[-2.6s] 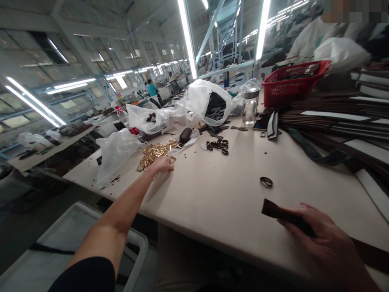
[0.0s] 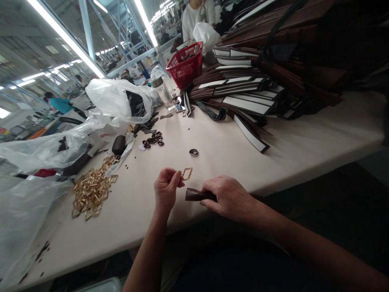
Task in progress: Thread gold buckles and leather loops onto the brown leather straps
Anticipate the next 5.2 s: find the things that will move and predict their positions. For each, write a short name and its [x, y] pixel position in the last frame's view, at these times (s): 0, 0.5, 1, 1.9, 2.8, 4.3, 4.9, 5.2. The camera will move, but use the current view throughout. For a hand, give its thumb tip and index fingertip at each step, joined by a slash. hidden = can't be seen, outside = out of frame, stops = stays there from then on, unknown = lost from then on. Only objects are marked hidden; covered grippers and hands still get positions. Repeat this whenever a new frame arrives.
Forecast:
brown leather strap: [207, 195] [214, 178] [207, 192] [212, 196] [203, 203] [191, 207] [198, 225] [194, 233]
gold buckle: [187, 174] [184, 186] [190, 192] [197, 194] [197, 202] [201, 210] [197, 218] [190, 227]
left hand: [180, 172]/[176, 176] [178, 187]/[174, 187] [186, 186]/[183, 188] [192, 196]/[189, 198] [195, 203]/[190, 202] [192, 207]/[195, 207] [190, 233]/[197, 198] [185, 236]/[189, 234]
right hand: [203, 200]/[206, 197] [209, 182]/[211, 180] [203, 199]/[204, 194] [211, 202]/[210, 203] [205, 204]/[203, 210] [202, 219]/[213, 220] [202, 222]/[210, 231] [200, 235]/[216, 238]

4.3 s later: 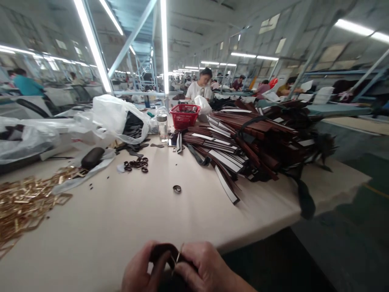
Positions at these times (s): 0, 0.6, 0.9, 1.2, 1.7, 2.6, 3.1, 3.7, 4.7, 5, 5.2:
brown leather strap: [167, 253] [176, 278] [172, 288] outside [154, 205] [181, 192] [198, 181] [185, 188] [176, 191] stops
gold buckle: [177, 258] [176, 267] [168, 279] [158, 274] [154, 232] [186, 218] [202, 207] [189, 214] [176, 218] stops
brown leather loop: [177, 189] [177, 189] [177, 189] [177, 189] [177, 189] [175, 187] [175, 185] [169, 209] [167, 215] [170, 214] [172, 213]
left hand: [170, 252]/[171, 254] [172, 285]/[178, 242] [164, 290]/[163, 290] [159, 284]/[161, 287] [155, 237]/[155, 235] [179, 221]/[182, 226] [177, 189]/[179, 188] [172, 210]/[171, 202] [169, 212]/[168, 209] [171, 211]/[171, 208] [173, 210]/[172, 210]
right hand: [178, 272]/[189, 274] [180, 274]/[187, 288] [179, 290]/outside [167, 272]/[177, 260] [154, 249]/[154, 246] [185, 209]/[174, 214] [200, 197]/[190, 202] [185, 208]/[179, 216] [171, 223]/[172, 230] [170, 224]/[172, 231] [170, 224]/[173, 233]

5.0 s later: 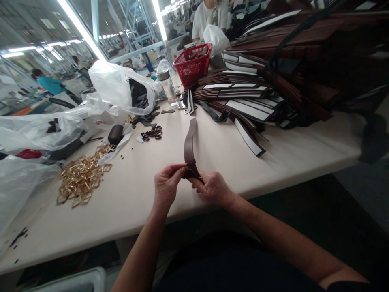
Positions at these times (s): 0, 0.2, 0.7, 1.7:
left hand: [186, 168]/[186, 166] [187, 167]/[187, 167] [188, 173]/[189, 170] [192, 177]/[192, 178]

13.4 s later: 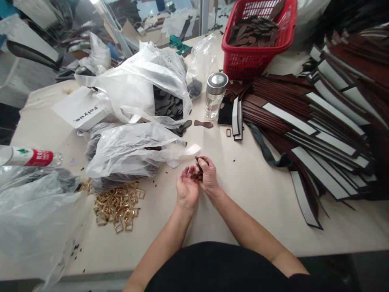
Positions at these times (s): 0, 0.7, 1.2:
bunch of dark leather loops: [198, 171] [172, 187] [134, 203]
left hand: [183, 170]/[188, 169] [164, 173]/[170, 168] [120, 200]/[119, 194]
right hand: [198, 159]/[197, 159] [169, 184]/[158, 175] [167, 182]/[162, 173]

